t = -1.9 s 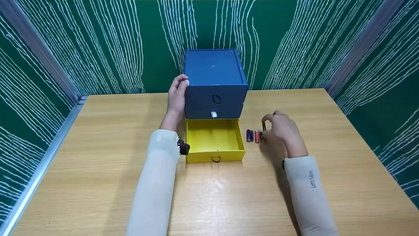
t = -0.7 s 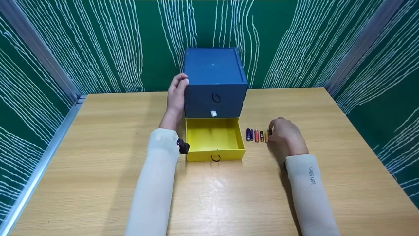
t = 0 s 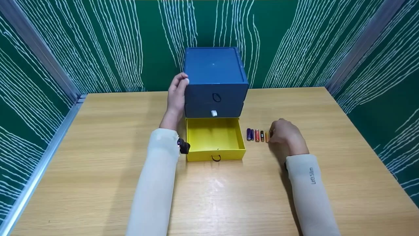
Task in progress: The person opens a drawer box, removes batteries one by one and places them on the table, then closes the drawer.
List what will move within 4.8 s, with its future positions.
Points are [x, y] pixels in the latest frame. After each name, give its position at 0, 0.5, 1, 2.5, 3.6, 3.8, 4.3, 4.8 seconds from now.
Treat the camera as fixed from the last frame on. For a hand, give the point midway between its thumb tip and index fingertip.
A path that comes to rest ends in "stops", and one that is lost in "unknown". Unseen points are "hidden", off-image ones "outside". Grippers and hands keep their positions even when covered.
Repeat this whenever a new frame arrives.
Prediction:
right hand: [279, 136] [279, 136] [279, 136] [250, 126] [236, 137] [233, 141] [227, 154] [224, 161]

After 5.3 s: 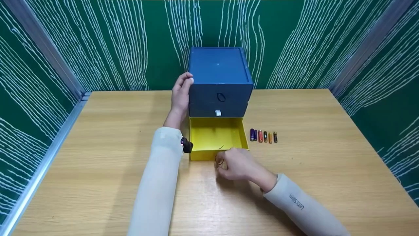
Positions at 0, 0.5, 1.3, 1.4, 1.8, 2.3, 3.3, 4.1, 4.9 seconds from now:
yellow drawer: [218, 140] [218, 140] [218, 139] [218, 139] [218, 138] [217, 136] [217, 132] [216, 127] [213, 124]
right hand: [226, 166] [226, 163] [228, 164] [227, 163] [227, 157] [226, 153] [225, 147] [223, 137] [223, 130]

